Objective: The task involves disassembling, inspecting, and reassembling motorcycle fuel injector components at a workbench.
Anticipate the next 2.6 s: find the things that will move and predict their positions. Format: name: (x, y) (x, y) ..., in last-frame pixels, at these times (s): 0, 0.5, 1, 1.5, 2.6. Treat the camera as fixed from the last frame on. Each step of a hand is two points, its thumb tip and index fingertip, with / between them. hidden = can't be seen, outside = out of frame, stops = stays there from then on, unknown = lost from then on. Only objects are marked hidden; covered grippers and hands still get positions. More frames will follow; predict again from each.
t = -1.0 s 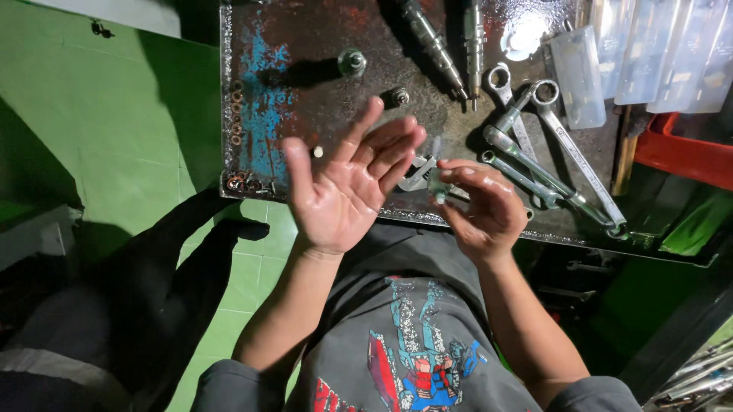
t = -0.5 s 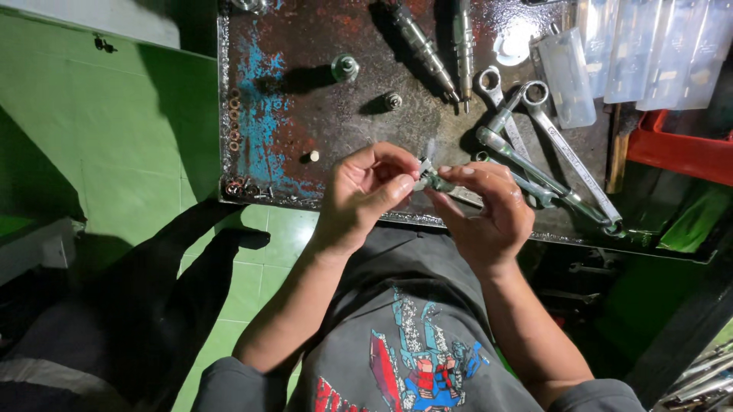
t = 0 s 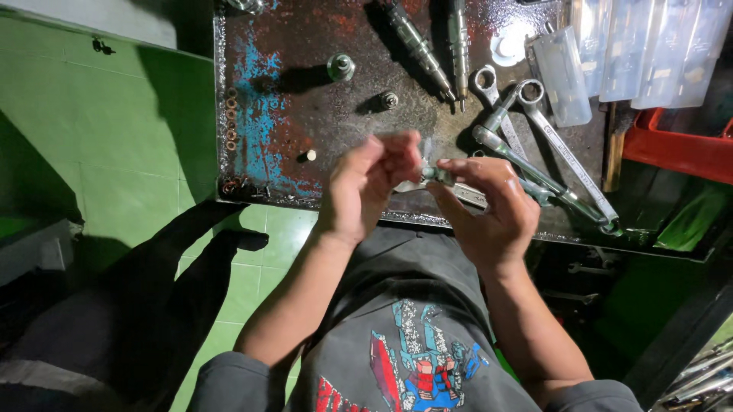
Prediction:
small metal injector nozzle part: (439, 175) (406, 177) (479, 140) (396, 188) (385, 186)
left hand: (378, 141)/(412, 137) (322, 102)/(440, 75) (299, 103)/(428, 67) (281, 114)/(398, 47) (323, 96)/(427, 61)
right hand: (427, 178)/(455, 169) (408, 188)/(417, 185) (477, 152)/(496, 136) (403, 197)/(407, 186) (400, 195)/(398, 185)

